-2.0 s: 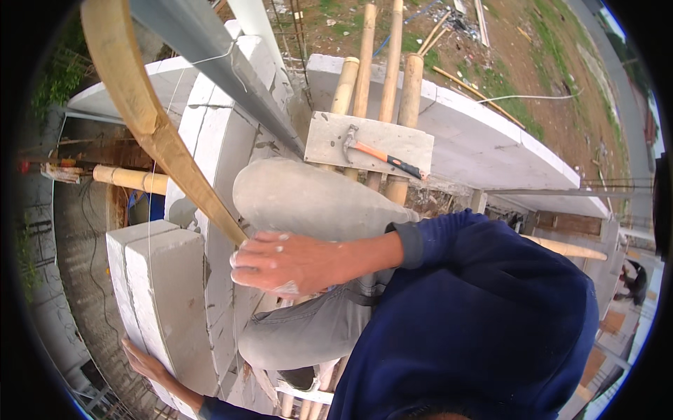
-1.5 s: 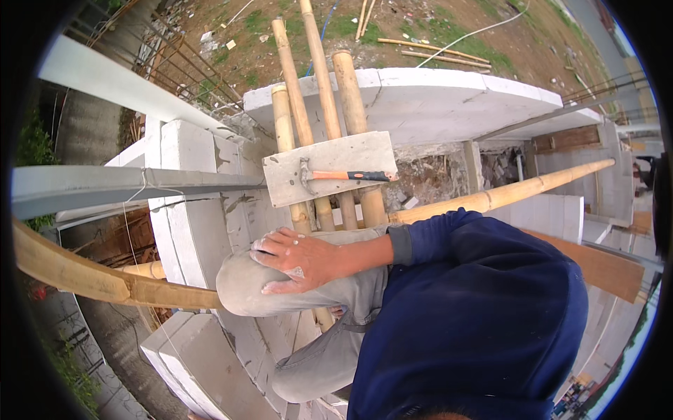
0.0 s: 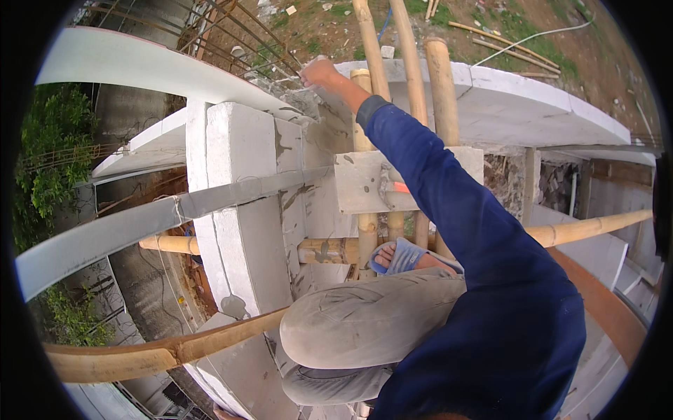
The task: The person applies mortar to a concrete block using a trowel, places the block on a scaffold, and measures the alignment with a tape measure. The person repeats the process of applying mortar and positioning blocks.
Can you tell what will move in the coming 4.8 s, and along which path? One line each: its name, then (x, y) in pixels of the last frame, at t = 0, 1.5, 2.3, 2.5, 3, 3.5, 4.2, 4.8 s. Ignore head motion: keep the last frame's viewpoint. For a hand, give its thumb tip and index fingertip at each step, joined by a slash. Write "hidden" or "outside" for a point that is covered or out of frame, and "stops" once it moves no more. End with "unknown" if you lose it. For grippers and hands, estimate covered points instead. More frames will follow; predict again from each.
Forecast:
small stone chip: hidden hidden (312, 90) (332, 74) (287, 365) (279, 369) stops
left hand: (214, 406)/(215, 399) (210, 392)/(211, 388) (213, 404)/(212, 394) (207, 401)/(209, 394) (204, 394)/(203, 387) stops
right hand: (298, 71)/(299, 74) (281, 93)/(295, 93) (310, 78)/(309, 80) (333, 63)/(328, 63) (288, 370)/(283, 361) (288, 367)/(281, 372) stops

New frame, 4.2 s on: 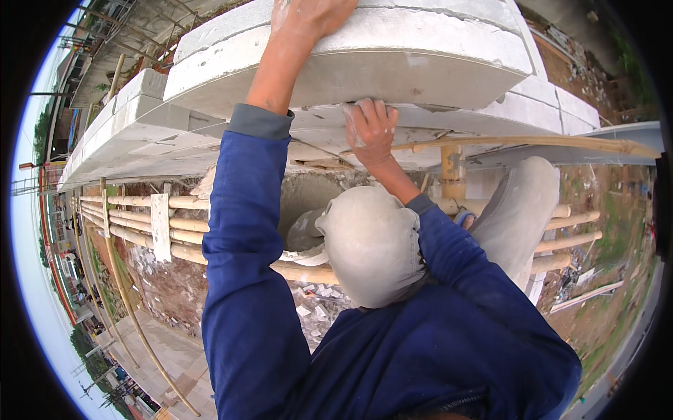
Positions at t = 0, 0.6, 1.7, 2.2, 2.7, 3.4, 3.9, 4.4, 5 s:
claw hammer with orange and black handle: (513, 254) (513, 254) (513, 254) (506, 239) (498, 222) (366, 162) (370, 145) (399, 184) (484, 225)
left hand: outside outside outside outside outside outside outside outside (500, 139)/(474, 61)
right hand: (350, 113)/(353, 112) (350, 115)/(352, 110) (344, 120)/(356, 121) (522, 252)/(523, 253) (494, 232)/(497, 230) (372, 172)/(375, 157) (375, 161)/(380, 149) (404, 196)/(411, 185) (501, 257)/(507, 258)

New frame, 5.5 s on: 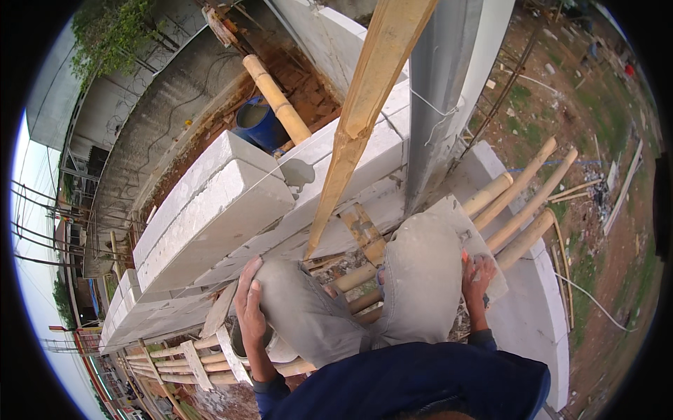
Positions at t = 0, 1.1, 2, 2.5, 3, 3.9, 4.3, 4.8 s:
trowel with green handle: (267, 331) (267, 331) (276, 331) (281, 331) (289, 343) (289, 330) (288, 334) (256, 274)
white mortar bucket: (252, 338) (264, 333) (271, 336) (276, 342) (276, 346) (279, 331) (272, 332) (264, 355)
left hand: (254, 283)/(256, 262) (234, 369)/(240, 361) (255, 352)/(237, 343) (259, 365)/(244, 355) (253, 368)/(241, 355) (256, 348)/(242, 336) (250, 351)/(238, 340) (248, 378)/(243, 366)
right hand: (470, 260)/(474, 260) (256, 299)/(255, 292) (263, 311)/(253, 309) (296, 339)/(302, 337) (304, 339)/(297, 339) (301, 328)/(296, 327) (308, 335)/(307, 331) (279, 293)/(285, 267)

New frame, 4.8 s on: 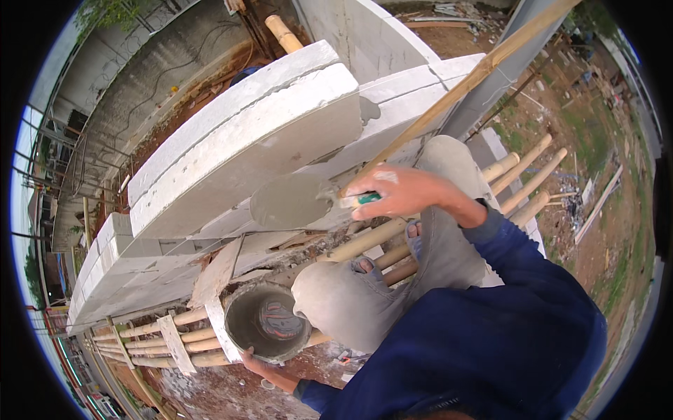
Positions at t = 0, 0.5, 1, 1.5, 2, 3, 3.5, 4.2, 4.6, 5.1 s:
trowel with green handle: (319, 199) (513, 151) (426, 105) (406, 108) (424, 107) (473, 89) (466, 91) stops
white mortar bucket: (267, 322) (259, 326) (264, 323) (261, 325) (287, 317) stops
left hand: (251, 350)/(242, 337) (251, 358)/(246, 352) (242, 353)/(243, 352) (224, 353)/(222, 354) (209, 334)/(201, 342) (263, 160)/(238, 115) stops
right hand: (359, 217)/(354, 194) (531, 178)/(525, 178) (430, 117)/(429, 126) (407, 120)/(415, 128) (446, 114)/(435, 121) (456, 122)/(463, 115) (439, 124)/(447, 118) (427, 130)/(442, 115) (433, 126)/(445, 113) (438, 124)/(449, 110)

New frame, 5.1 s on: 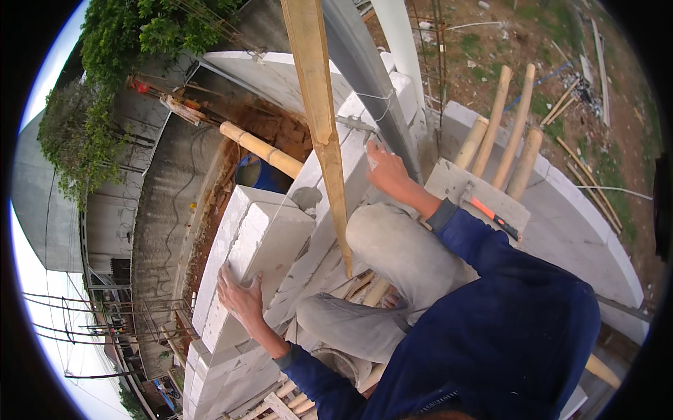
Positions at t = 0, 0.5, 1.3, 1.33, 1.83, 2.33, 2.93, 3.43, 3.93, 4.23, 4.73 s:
trowel with green handle: (363, 127) (364, 128) (371, 155) (373, 155) (359, 138) (378, 161) (389, 175) (458, 93) (295, 357) (335, 375) hidden
left hand: (257, 278)/(225, 264) (257, 277)/(225, 264) (257, 281)/(224, 267) (257, 281)/(224, 268) (258, 277)/(223, 263) (257, 278)/(223, 263) (260, 272)/(227, 260) (290, 246)/(264, 244) (327, 219)/(317, 214) (319, 245)/(310, 239) (321, 259)/(313, 251)
right hand: (371, 166)/(372, 146) (372, 165)/(376, 151) (371, 161)/(372, 163) (374, 165)/(376, 166) (360, 143)/(362, 146) (399, 189)/(396, 183) (416, 199)/(412, 185) (423, 163)/(428, 153) (305, 366)/(296, 364) (351, 378)/(349, 376) (333, 389)/(325, 387)

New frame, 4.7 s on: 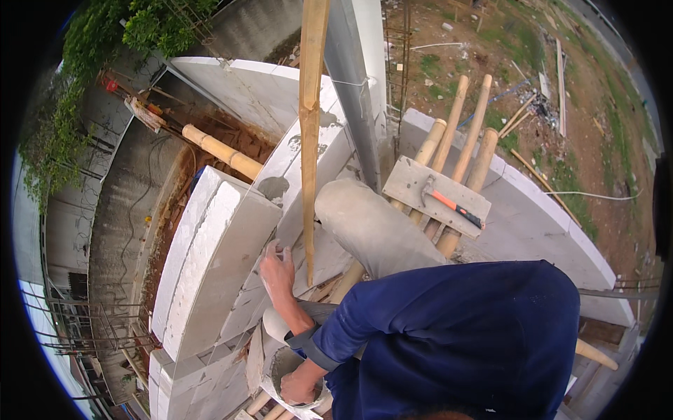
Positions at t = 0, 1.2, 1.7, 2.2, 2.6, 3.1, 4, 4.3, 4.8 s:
white mortar bucket: (294, 378) (278, 360) (289, 369) (304, 375) (297, 374) stops
left hand: (288, 249)/(278, 242) (283, 357)/(260, 358) (334, 366)/(318, 370) (335, 383)/(332, 381) (319, 387)/(315, 384) (313, 402)/(316, 408) (275, 361)/(255, 352) (251, 414)/(241, 413) outside
right hand: (309, 396)/(300, 395) (364, 168)/(355, 157) (364, 164)/(357, 154) (352, 162)/(348, 153) (349, 173)/(340, 163) (366, 156)/(360, 142) (399, 206)/(407, 202) (301, 238)/(295, 229) (277, 294)/(270, 291)

